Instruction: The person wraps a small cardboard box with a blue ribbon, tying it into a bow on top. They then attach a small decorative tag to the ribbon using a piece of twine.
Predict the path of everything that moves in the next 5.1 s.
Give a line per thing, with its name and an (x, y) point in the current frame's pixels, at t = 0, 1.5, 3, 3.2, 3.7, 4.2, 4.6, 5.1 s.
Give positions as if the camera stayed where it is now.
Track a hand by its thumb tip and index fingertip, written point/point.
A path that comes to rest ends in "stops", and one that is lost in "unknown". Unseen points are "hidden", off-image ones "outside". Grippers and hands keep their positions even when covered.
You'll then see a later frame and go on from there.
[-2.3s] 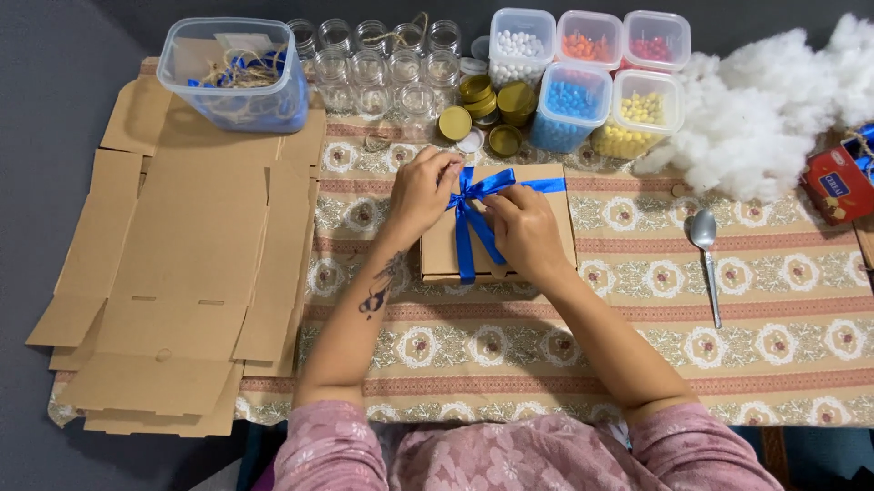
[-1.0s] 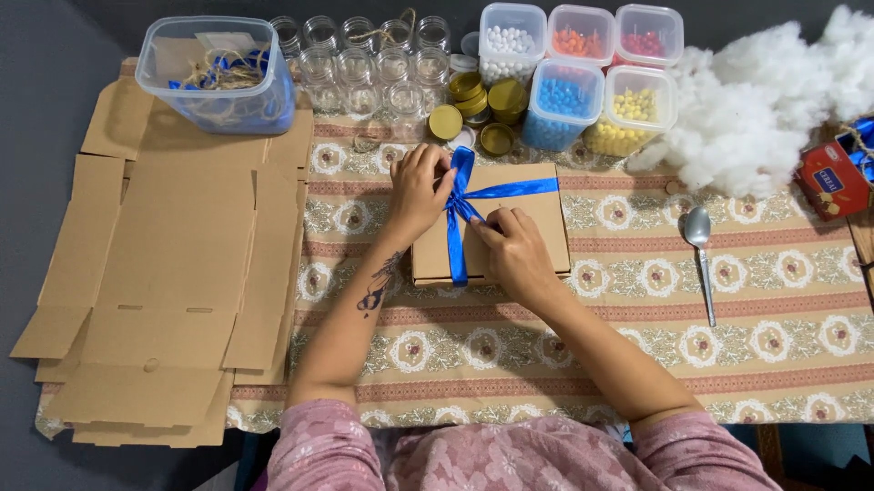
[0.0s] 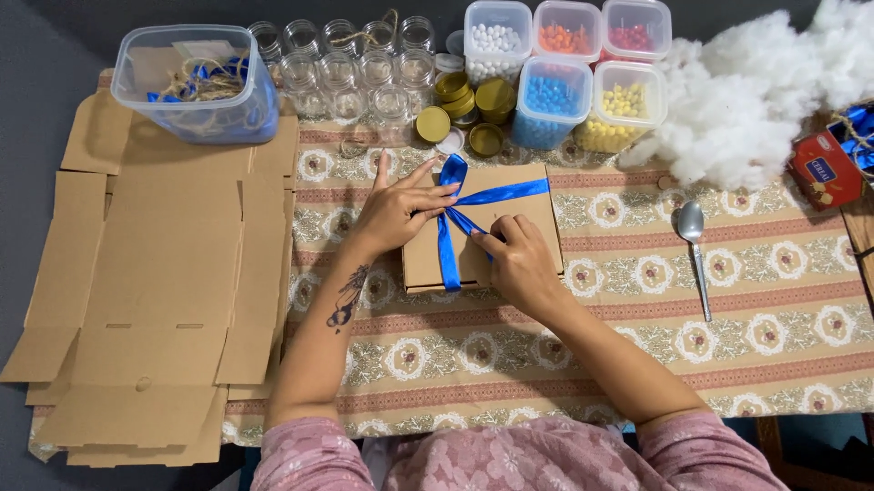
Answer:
left hand: (446, 209)/(454, 202) (447, 215)/(454, 205) (446, 174)/(443, 173) (446, 178)/(448, 166) (424, 218)/(434, 188) (413, 206)/(421, 204) (409, 213)/(414, 217) (407, 219)/(413, 203)
right hand: (498, 243)/(477, 240) (462, 246)/(471, 235) (456, 260)/(470, 264) (458, 260)/(471, 263) (485, 227)/(489, 231) (462, 172)/(465, 167) (467, 167)/(467, 164) (477, 152)/(477, 141)

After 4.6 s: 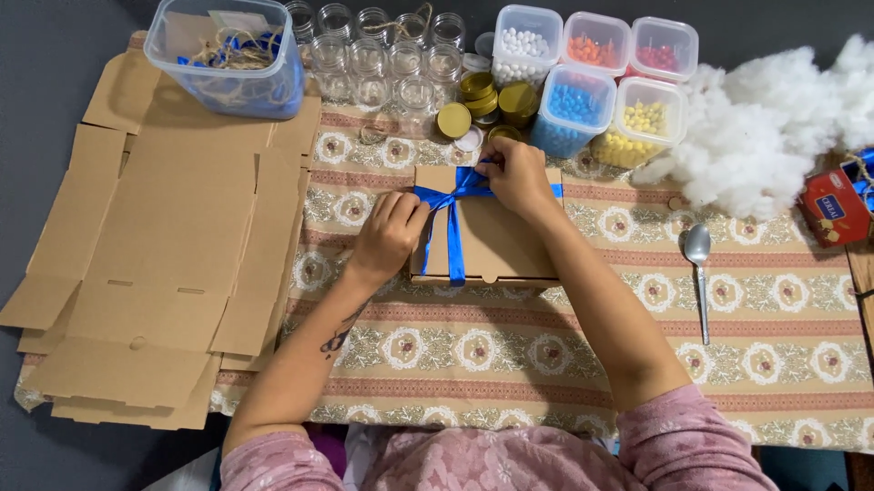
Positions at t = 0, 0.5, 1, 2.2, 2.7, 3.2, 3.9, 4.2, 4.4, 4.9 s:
left hand: (421, 205)/(425, 209) (418, 210)/(426, 194) (448, 241)/(446, 218) (437, 205)/(438, 175) (441, 184)/(445, 172) (443, 184)/(446, 158) (491, 180)/(488, 176) (476, 169)/(483, 150) (482, 179)/(499, 161) (484, 191)/(510, 134)
right hand: (481, 167)/(482, 165) (494, 153)/(494, 142) (499, 202)/(493, 203) (463, 240)/(459, 230) (460, 246)/(462, 243) (460, 246)/(460, 244) (462, 248)/(463, 244) stops

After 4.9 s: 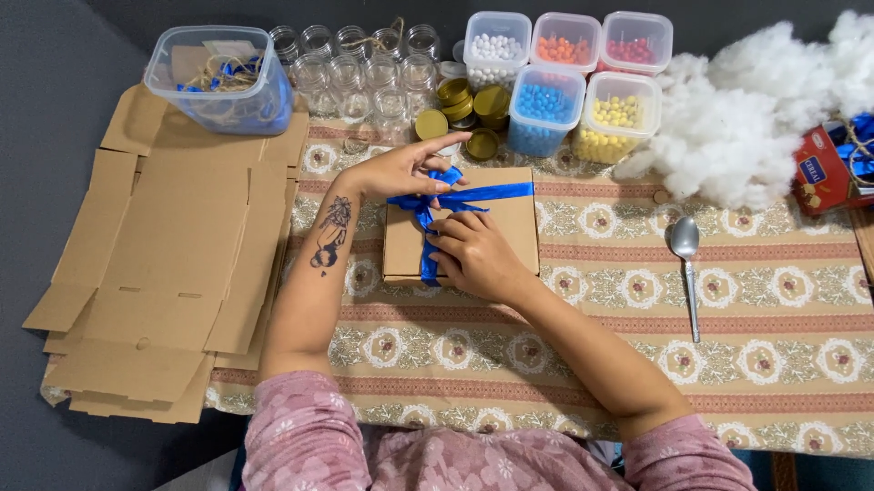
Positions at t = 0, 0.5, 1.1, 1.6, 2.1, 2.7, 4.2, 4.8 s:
small cardboard gift box: (462, 225) (462, 225) (462, 225) (462, 225) (462, 225) (467, 230) (471, 236) (475, 241)
blue satin ribbon bow: (425, 203) (428, 200) (429, 205) (428, 204) (429, 205) (430, 205) (444, 217) (443, 220)
left hand: (445, 191)/(468, 134) (433, 193)/(444, 158) (410, 215)/(419, 198) (409, 209)/(404, 200) (430, 231)/(402, 159) (390, 203)/(383, 199) (410, 228)/(392, 183) (407, 225)/(395, 189)
right hand: (432, 253)/(429, 242) (433, 253)/(431, 242) (434, 258)/(433, 246) (433, 253)/(437, 250) (519, 186)/(517, 183) (510, 187)/(524, 189) (533, 187)/(533, 185) (528, 211)/(545, 189)

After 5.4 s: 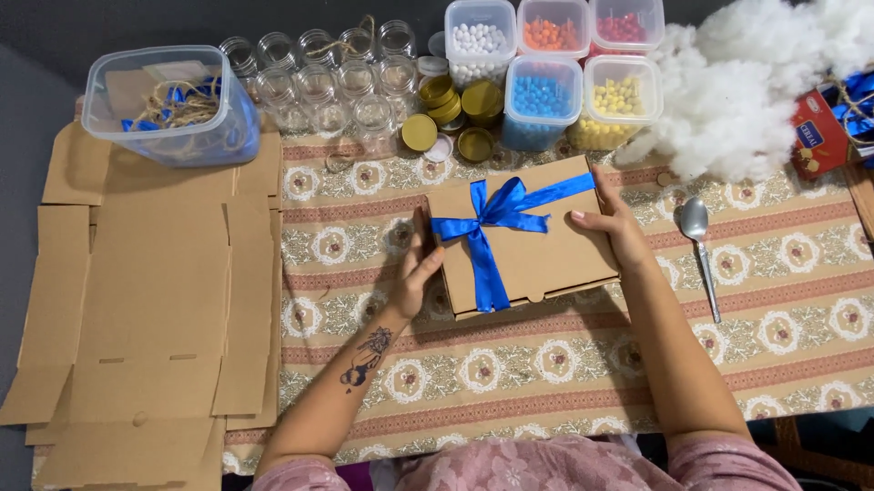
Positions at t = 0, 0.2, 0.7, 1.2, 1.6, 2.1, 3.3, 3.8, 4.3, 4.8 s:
small cardboard gift box: (524, 236) (522, 233) (508, 234) stops
blue satin ribbon bow: (479, 222) (480, 214) (466, 215) (468, 213) stops
short piece of twine: (339, 162) (339, 162) (339, 162) (339, 162) (339, 162) (339, 162) (339, 162) (342, 160) (517, 253) (515, 255)
left hand: (439, 253)/(414, 232) (461, 269)/(426, 207) (452, 268)/(414, 201) (451, 265)/(421, 204) (448, 264)/(420, 204) (419, 240)/(408, 198) (228, 143)/(226, 103) (346, 169)/(345, 169) (514, 260)/(513, 261) (238, 151)/(206, 105)
right hand: (572, 210)/(590, 164) (569, 208)/(593, 167) (558, 214)/(583, 170) (585, 193)/(593, 161) (585, 198)/(575, 169) (581, 196)/(572, 172) (582, 193)/(573, 175) (581, 192)/(574, 170) (583, 196)/(575, 174) (583, 196)/(573, 178)

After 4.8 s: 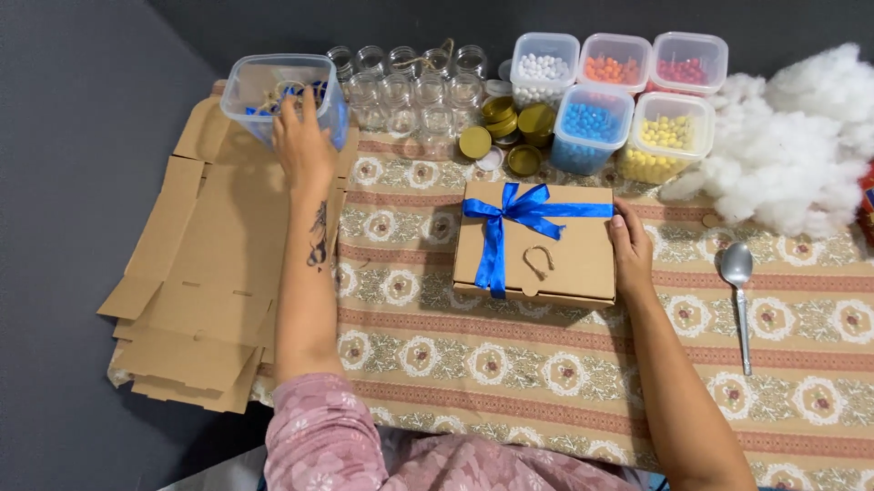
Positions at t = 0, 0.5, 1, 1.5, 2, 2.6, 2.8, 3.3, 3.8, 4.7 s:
clear plastic tub of ribbon and twine pieces: (284, 102) (331, 132) (376, 182) (376, 182) (376, 182) (376, 182) (376, 182) (376, 182) (372, 183) (300, 124)
small decorative gift tag: hidden hidden hidden hidden hidden (391, 182) (385, 182) (376, 148) (395, 194) (329, 134)
left hand: (323, 129)/(308, 89) (371, 173)/(380, 169) (401, 196)/(404, 190) (391, 200)/(395, 185) (391, 211)/(396, 199) (375, 179)/(380, 172) (370, 189)/(373, 172) (357, 157)/(364, 133) (369, 201)/(388, 201) (317, 144)/(311, 147)

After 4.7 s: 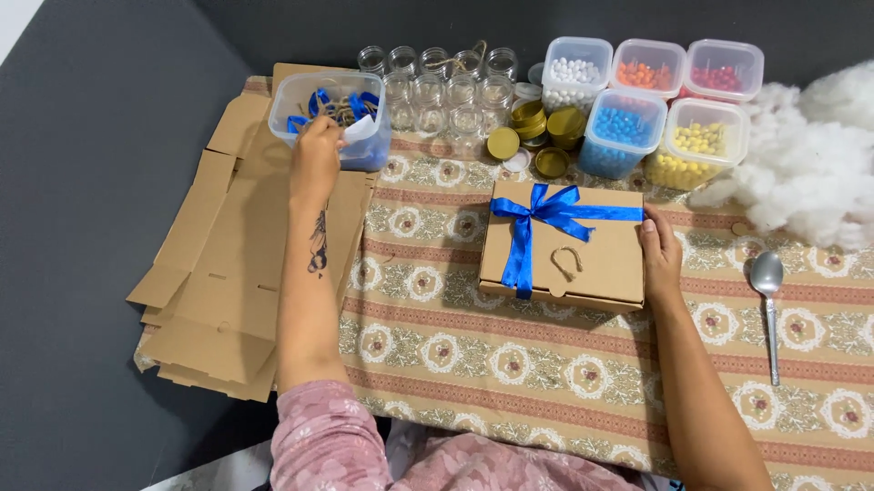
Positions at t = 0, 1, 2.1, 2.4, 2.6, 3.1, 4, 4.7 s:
short piece of twine: (565, 262) (565, 262) (612, 205) (582, 189) (583, 189) (579, 198) (573, 197) (579, 213)
small decorative gift tag: (359, 131) (551, 223) (559, 180) (565, 175) (566, 183) (569, 184) (561, 191) (574, 198)
left hand: (347, 141)/(342, 143) (533, 228)/(537, 236) (539, 201)/(556, 162) (558, 191)/(562, 158) (553, 189)/(565, 167) (557, 192)/(568, 173) (560, 197)/(562, 194) (574, 214)/(582, 200)
right hand: (646, 222)/(640, 203) (646, 226)/(647, 204) (617, 194)/(609, 193) (591, 205)/(587, 181) (594, 192)/(588, 182) (579, 203)/(580, 199) (594, 193)/(582, 191) (582, 213)/(583, 208)

